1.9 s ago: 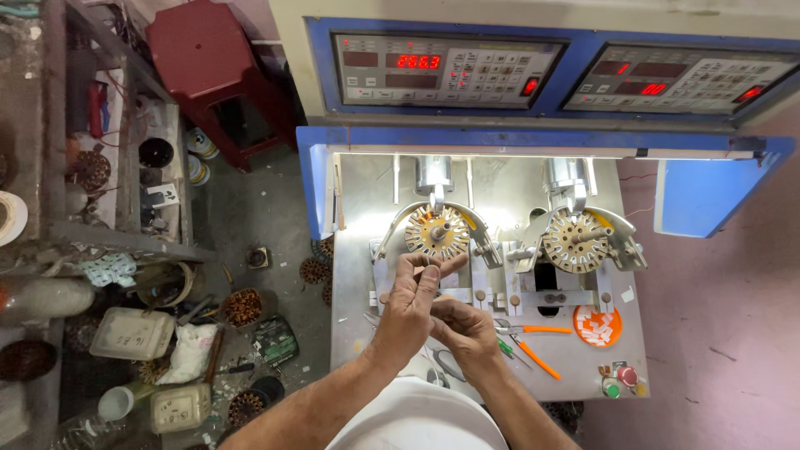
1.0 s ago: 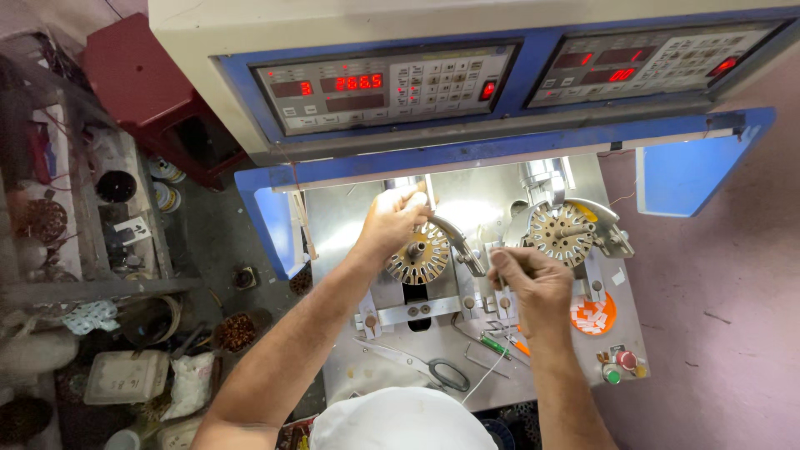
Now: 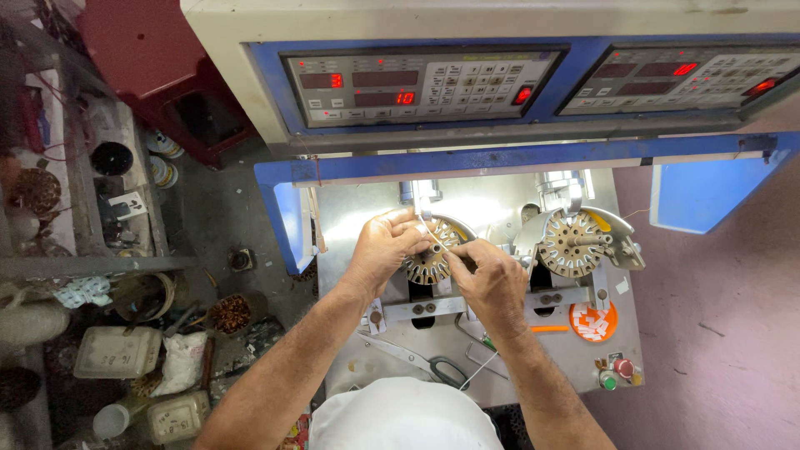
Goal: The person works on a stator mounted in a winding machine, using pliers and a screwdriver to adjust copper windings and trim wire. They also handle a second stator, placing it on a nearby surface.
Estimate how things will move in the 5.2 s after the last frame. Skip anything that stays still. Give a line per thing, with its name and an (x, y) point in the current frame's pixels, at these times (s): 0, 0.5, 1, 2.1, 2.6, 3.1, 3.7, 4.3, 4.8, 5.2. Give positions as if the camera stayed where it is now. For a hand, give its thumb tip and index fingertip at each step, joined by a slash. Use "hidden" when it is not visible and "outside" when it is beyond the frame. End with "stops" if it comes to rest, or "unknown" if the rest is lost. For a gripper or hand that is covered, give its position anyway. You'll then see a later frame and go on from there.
thin white wire sleeve: (450, 256) (455, 301) (439, 318) (433, 337) (430, 340) (429, 313) (427, 300) (431, 289) (423, 291) (414, 287)
left hand: (424, 228)/(428, 213) (420, 219)/(414, 198) (420, 216)/(407, 192) (411, 231)/(413, 198) (429, 251)/(433, 238) (428, 224)/(431, 234) (421, 218)/(424, 224) (426, 211)/(425, 216) (423, 216)/(424, 219) (419, 216)/(416, 214)
right hand: (450, 255)/(453, 258) (428, 239)/(432, 237) (423, 244)/(433, 240) (421, 229)/(430, 235) (421, 210)/(429, 212) (501, 276)/(504, 269) (476, 357)/(481, 348) (494, 248)/(495, 243) (424, 125)/(423, 96) (437, 125)/(440, 100)

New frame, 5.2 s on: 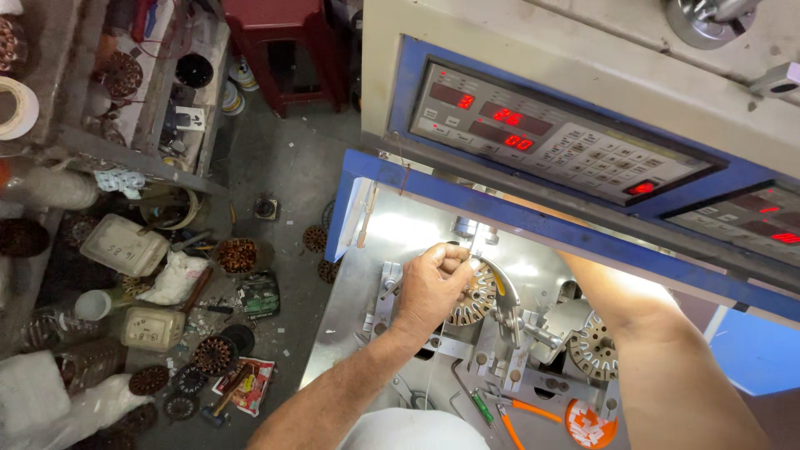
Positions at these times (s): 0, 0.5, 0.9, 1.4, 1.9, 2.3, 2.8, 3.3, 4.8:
left hand: (475, 265)/(471, 260) (470, 261)/(463, 250) (467, 253)/(461, 242) (455, 242)/(453, 238) (457, 240)/(453, 236) (455, 239)/(451, 234) (454, 239)/(449, 232) (452, 240)/(448, 232) (479, 196)/(473, 183)
right hand: (521, 175)/(534, 151) (511, 188)/(521, 166) (506, 225)/(509, 200) (518, 232)/(516, 229) (496, 211)/(500, 201) (479, 186)/(495, 178) (475, 181)/(494, 173) (469, 185)/(482, 178) (510, 192)/(524, 176)

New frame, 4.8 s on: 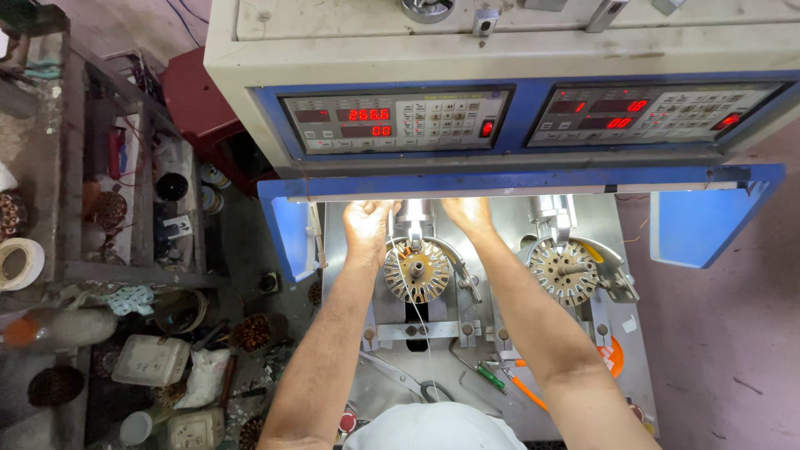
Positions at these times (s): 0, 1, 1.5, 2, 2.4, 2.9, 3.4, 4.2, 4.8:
left hand: (397, 186)/(391, 178) (411, 201)/(413, 190) (392, 206)/(394, 214) (437, 209)/(448, 197) (436, 211)/(444, 202) (435, 208)/(440, 202) (436, 208)/(442, 202) (433, 207)/(438, 203) (434, 208)/(433, 213)
right hand: (426, 175)/(433, 159) (423, 174)/(426, 177) (434, 176)/(433, 179) (439, 206)/(442, 206) (503, 239)/(505, 241) (705, 282)/(709, 282) (637, 246)/(640, 249) (733, 290)/(740, 284) (561, 234)/(546, 233)

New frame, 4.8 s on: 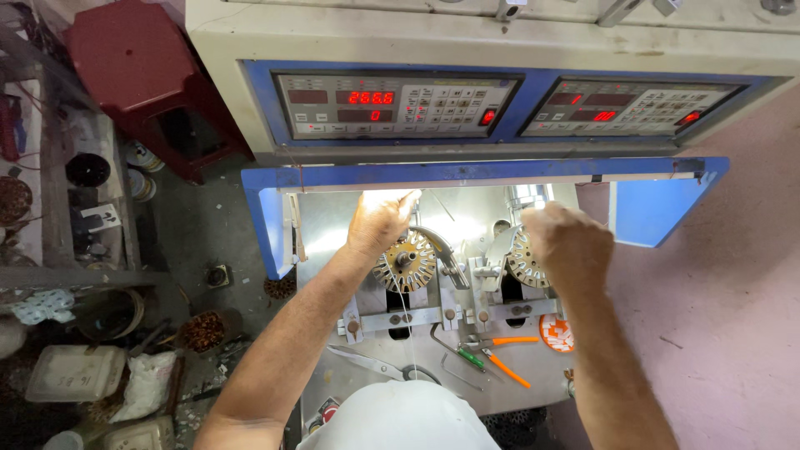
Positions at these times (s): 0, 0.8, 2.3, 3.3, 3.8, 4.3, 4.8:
thin white wire sleeve: (401, 300) (402, 297) (403, 299) (404, 302) (406, 306) (400, 334) (380, 340)
left hand: (417, 195)/(414, 200) (427, 202)/(421, 213) (423, 201)/(419, 200) (421, 203)/(418, 197) (391, 215)/(393, 219) (358, 280)/(358, 259) (382, 247)/(366, 225)
right hand: (539, 219)/(525, 219) (437, 197)/(445, 210) (426, 207)/(430, 203) (433, 202)/(442, 200) (409, 270)/(417, 256) (377, 281)/(384, 284) (384, 365)/(392, 361)

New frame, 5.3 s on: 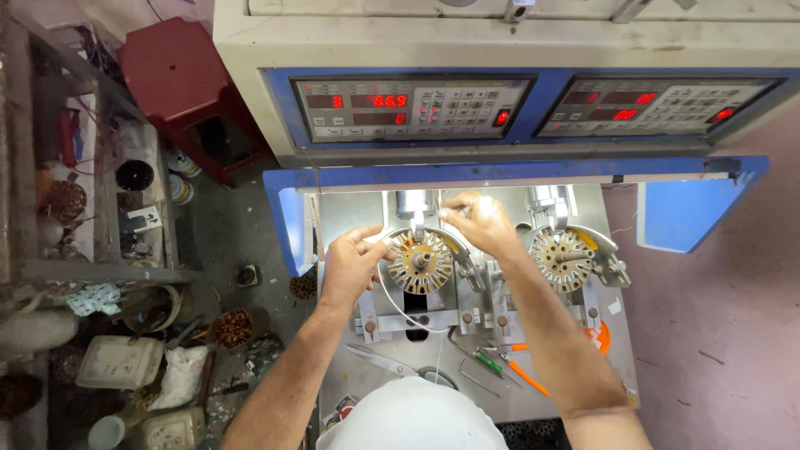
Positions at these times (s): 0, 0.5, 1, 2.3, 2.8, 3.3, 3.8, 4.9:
thin white wire sleeve: (406, 319) (402, 327) (400, 332) (404, 358) (351, 380) (257, 442) (500, 406) (391, 337)
left hand: (388, 243)/(381, 227) (389, 247)/(380, 232) (386, 251)/(382, 239) (352, 349)/(369, 332) (325, 384)/(336, 381) (358, 407)/(373, 392) (342, 424)/(331, 416) (336, 423)/(326, 386)
right hand: (436, 212)/(439, 204) (440, 219)/(448, 226) (460, 213)/(469, 208) (384, 427)/(359, 418) (457, 381)/(451, 367) (378, 370)/(370, 372) (625, 380)/(589, 362) (464, 394)/(447, 389)

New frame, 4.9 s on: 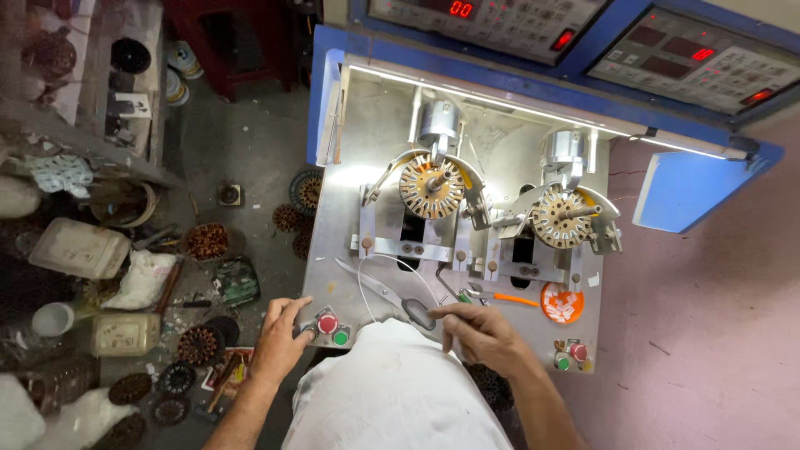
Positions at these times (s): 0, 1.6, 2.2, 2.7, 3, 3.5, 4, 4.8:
thin white wire sleeve: (388, 257) (341, 238) (595, 335) (650, 445) hidden hidden hidden hidden
orange-handled pliers: (506, 301) (506, 301) (506, 301) (506, 301) (506, 301) (506, 301) (492, 311) (491, 308)
left hand: (312, 334)/(309, 298) (403, 268)/(412, 283) (365, 234)/(375, 249) (368, 243)/(380, 255) (368, 249)/(377, 262) (355, 248)/(358, 253) (333, 251)/(319, 243) (425, 270)/(391, 220)
right hand: (449, 320)/(432, 315) (406, 328)/(394, 317) (708, 359)/(697, 343) outside (547, 371)/(552, 355) (473, 323)/(483, 302) (490, 340)/(498, 315) (494, 336)/(498, 313)

